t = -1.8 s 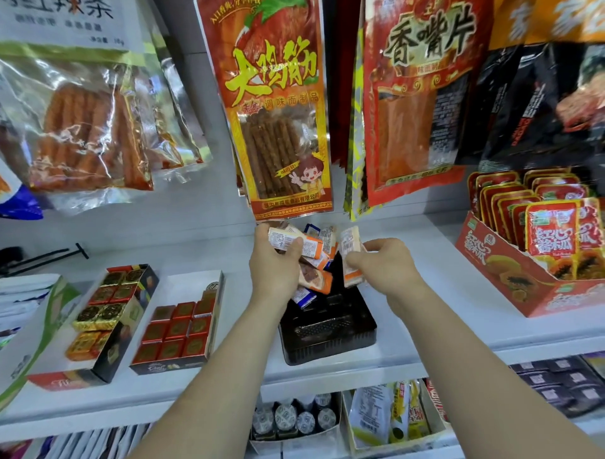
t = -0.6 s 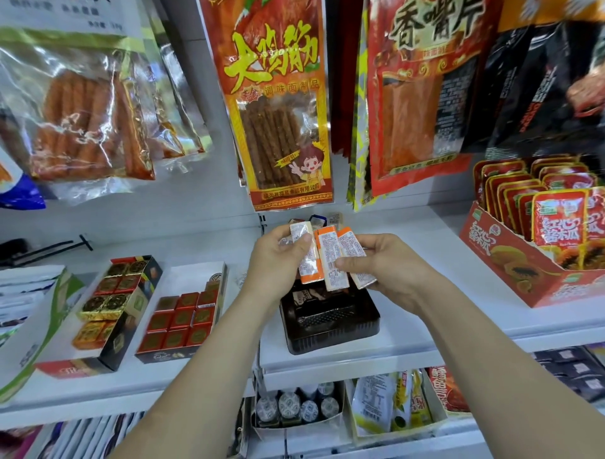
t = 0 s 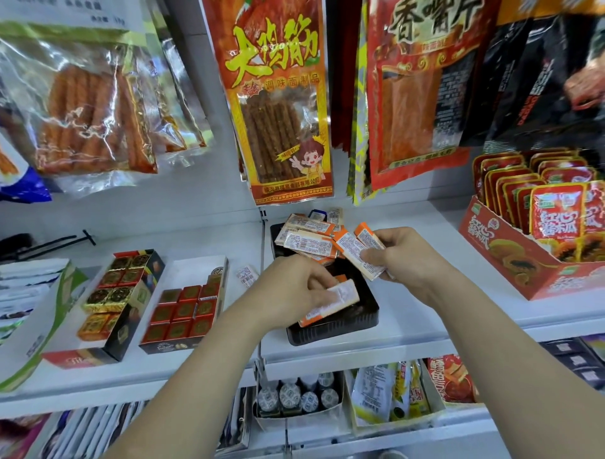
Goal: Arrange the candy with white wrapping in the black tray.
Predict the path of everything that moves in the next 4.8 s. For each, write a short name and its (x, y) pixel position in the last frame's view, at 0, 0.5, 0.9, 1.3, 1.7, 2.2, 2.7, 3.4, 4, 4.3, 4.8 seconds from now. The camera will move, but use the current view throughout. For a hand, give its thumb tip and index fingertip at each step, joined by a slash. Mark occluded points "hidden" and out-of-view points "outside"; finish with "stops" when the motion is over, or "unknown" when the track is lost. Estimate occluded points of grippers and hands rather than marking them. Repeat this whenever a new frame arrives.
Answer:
white candy bar with orange end: (330, 302) (323, 276) (331, 279) (332, 284) (322, 282) stops
white candy bar with orange end: (356, 254) (356, 254) (353, 252) (356, 256) (363, 249) (352, 251) (354, 258) (329, 298) (328, 308) (329, 309) hidden
white candy bar with orange end: (372, 242) (370, 242) (371, 239) (369, 243) (380, 235) (377, 240) (380, 240) (377, 263) (352, 265) (343, 274) (329, 305)
left hand: (335, 291)/(338, 283) (321, 267)/(320, 263) (327, 270)/(327, 270) (326, 281)/(322, 278) (313, 282)/(313, 281) (316, 295)/(319, 291) (310, 280)/(318, 270) (314, 288)/(316, 276) (322, 301)/(314, 298) (310, 275)/(316, 275) (320, 296)/(314, 296)
right hand: (363, 256)/(353, 250) (359, 253)/(354, 250) (355, 250)/(355, 243) (360, 258)/(355, 259) (371, 246)/(357, 241) (344, 254)/(358, 253) (356, 256)/(357, 254) (349, 233)/(343, 255) (348, 268)/(344, 256) (343, 276)/(341, 264) (337, 277)/(337, 272)

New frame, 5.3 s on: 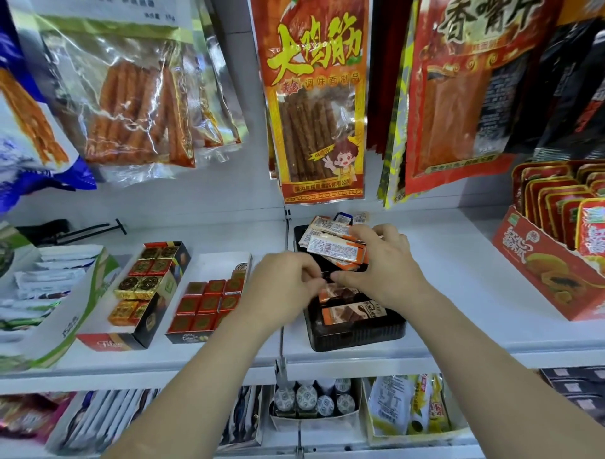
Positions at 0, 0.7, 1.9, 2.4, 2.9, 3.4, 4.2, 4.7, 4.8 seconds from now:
white candy bar with blue end: hidden (282, 287) (302, 233) (305, 244) (303, 222) (334, 232) (331, 265) (338, 242) (344, 244)
white candy bar with orange end: (336, 249) (339, 244) (340, 250) (331, 260) (335, 259) (344, 243) (345, 270) hidden hidden
white candy bar with orange end: hidden (344, 256) (375, 224) (384, 233) (358, 226) (395, 234) (394, 239) (371, 273) (374, 262)
white candy bar with orange end: hidden hidden (365, 235) (376, 245) (352, 243) (388, 251) (390, 261) (360, 262) (358, 253)
left hand: (323, 277)/(324, 275) (272, 277)/(279, 275) (320, 244)/(319, 244) (320, 250)/(313, 245) (324, 231)/(327, 232) (337, 235)/(348, 221) (329, 267)/(335, 269) (361, 238)/(356, 245) (348, 231)/(358, 236)
right hand: (332, 272)/(348, 226) (347, 261)/(344, 227) (371, 243)/(366, 242) (378, 247)/(371, 249) (356, 241)/(346, 239) (388, 250)/(387, 249) (389, 250)/(380, 253) (365, 272)/(364, 275) (364, 257)/(366, 261)

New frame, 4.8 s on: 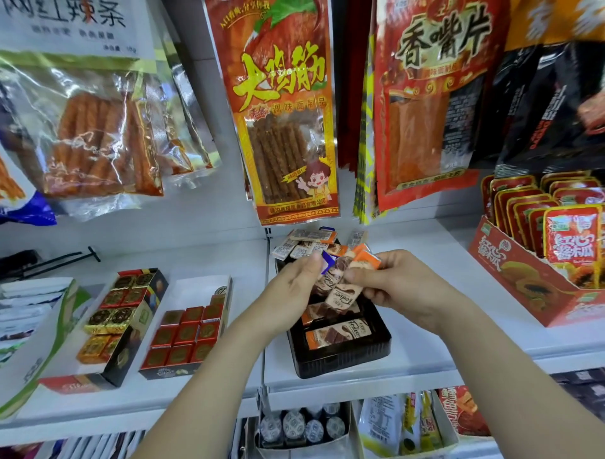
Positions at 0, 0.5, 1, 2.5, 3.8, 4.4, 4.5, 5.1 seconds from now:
black plastic tray: (334, 315) (334, 315) (334, 315) (333, 311) (330, 330) stops
white candy bar with blue end: (320, 266) (351, 289) (385, 284) (367, 264) (374, 252) (357, 262) (361, 258) (392, 284)
white candy bar with orange end: (352, 281) (328, 258) (317, 269) (319, 282) (322, 304) stops
white candy bar with orange end: (336, 273) (346, 254) (354, 249) (356, 259) hidden hidden hidden (349, 274)
white candy bar with orange end: (313, 237) (313, 237) (313, 237) (313, 237) (313, 237) (329, 250) (335, 253) (293, 252)
white candy bar with blue end: (317, 258) (317, 258) (317, 258) (317, 258) (317, 258) (327, 265) (327, 263) (301, 254)
left hand: (324, 252)/(335, 256) (350, 269)/(327, 281) (295, 257)/(298, 249) (301, 268)/(305, 264) (298, 273)/(311, 226) (310, 269)/(339, 241) (309, 266)/(337, 244) (297, 264)/(311, 248)
right hand: (342, 277)/(344, 280) (333, 258)/(318, 261) (349, 267)/(349, 274) (344, 271)/(348, 265) (348, 249)/(354, 240) (343, 267)/(337, 256) (352, 270)/(341, 256) (372, 269)/(360, 261)

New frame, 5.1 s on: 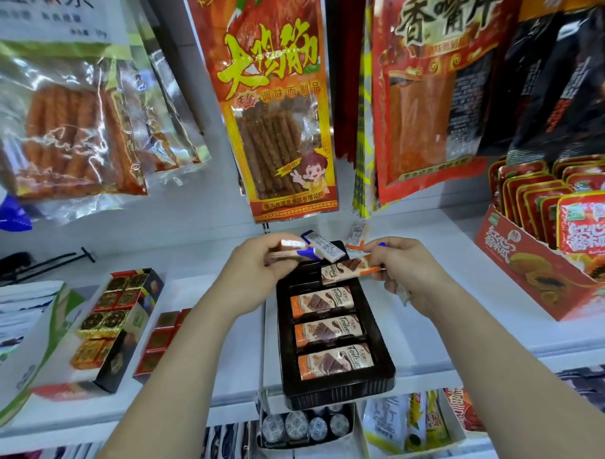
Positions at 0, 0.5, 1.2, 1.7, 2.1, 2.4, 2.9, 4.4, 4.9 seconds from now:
white candy bar with blue end: (395, 279) (382, 262) (360, 253) (349, 248) (341, 258) (337, 280) (353, 267) (355, 254) (357, 242)
white candy bar with orange end: (350, 270) (334, 265) (326, 256) (317, 272) (313, 285) hidden hidden hidden hidden
white candy bar with orange end: (286, 254) (295, 261) (277, 277) (264, 287) (276, 289) (297, 272) (314, 277) (315, 283) (315, 283)
white candy bar with blue end: (296, 254) (300, 268) (276, 258) (259, 269) (272, 267) (279, 255) (269, 252) (299, 276) (291, 279)
left hand: (295, 261)/(309, 244) (306, 275)/(316, 258) (284, 266)/(290, 250) (272, 271)/(273, 259) (287, 272)/(283, 262) (297, 260)/(296, 255) (291, 260)/(290, 262) (297, 277)/(311, 270) (292, 282)/(305, 273)
right hand: (374, 264)/(361, 256) (346, 245)/(347, 232) (334, 268)/(326, 249) (332, 253)/(327, 250) (326, 266)/(325, 254) (298, 271)/(300, 251) (317, 276)/(308, 264) (323, 253)/(333, 240) (331, 254)/(336, 249)

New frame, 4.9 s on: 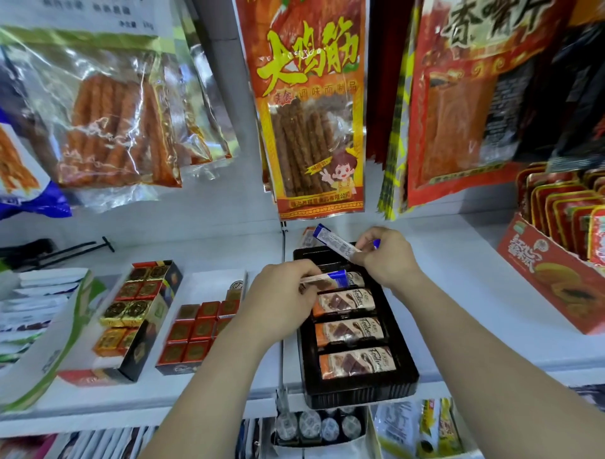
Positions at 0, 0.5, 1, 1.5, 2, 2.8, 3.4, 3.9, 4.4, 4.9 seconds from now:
white candy bar with blue end: (376, 244) (369, 250) (372, 246) (368, 259) (390, 260) (342, 257) (334, 269) stops
white candy bar with blue end: (323, 278) (289, 249) (311, 257) (311, 249) (331, 255) hidden hidden hidden hidden hidden
white candy bar with blue end: (337, 243) (328, 264) (337, 265) (337, 265) hidden hidden hidden hidden hidden hidden
white candy bar with orange end: (308, 238) (308, 238) (308, 238) (308, 238) (308, 238) (308, 238) (308, 238) (295, 233) (297, 264) (286, 251)
white candy bar with orange end: (377, 234) (377, 234) (377, 234) (377, 234) (377, 234) (374, 239) (373, 243) (400, 252) (379, 267) (348, 261)
left hand: (314, 281)/(326, 273) (307, 264)/(296, 259) (317, 264)/(314, 246) (317, 239)/(318, 244) (325, 247)/(324, 241) (329, 249)/(329, 242) (304, 237)/(298, 246) (289, 247)/(281, 246) (303, 259)/(306, 245) (317, 247)/(322, 241)
right hand: (351, 255)/(356, 250) (353, 259)/(348, 261) (356, 256)/(353, 245) (355, 255)/(362, 241) (376, 249)/(388, 235) (338, 249)/(339, 247) (364, 236)/(364, 233) (409, 260)/(403, 247) (365, 246)/(359, 239) (357, 243)/(345, 262)

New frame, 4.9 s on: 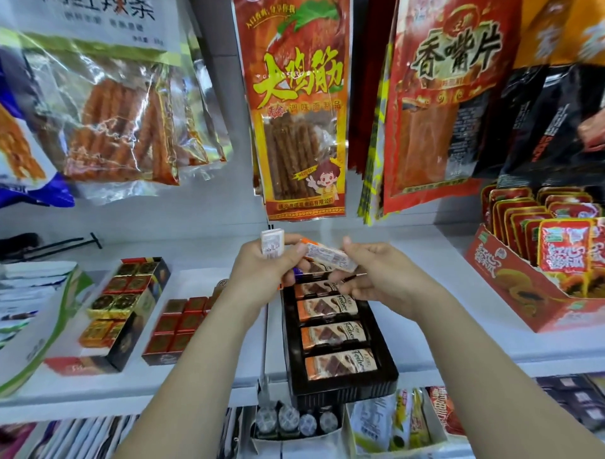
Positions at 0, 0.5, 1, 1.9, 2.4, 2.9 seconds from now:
black plastic tray: (335, 328) (335, 328) (335, 328) (335, 328) (328, 319) (323, 298)
white candy bar with orange end: (273, 246) (278, 258) (299, 272) (343, 345) (336, 351) (336, 351)
white candy bar with orange end: (328, 256) (318, 279) (323, 286) (326, 297) stops
left hand: (302, 246)/(306, 241) (292, 267)/(296, 262) (300, 289)/(310, 271) (322, 342)/(307, 315) (320, 402)/(314, 312) (310, 360)/(311, 310)
right hand: (337, 243)/(326, 261) (328, 272)/(326, 268) (338, 268)/(332, 270) (338, 323)/(346, 321) (362, 404)/(332, 296) (346, 363)/(335, 289)

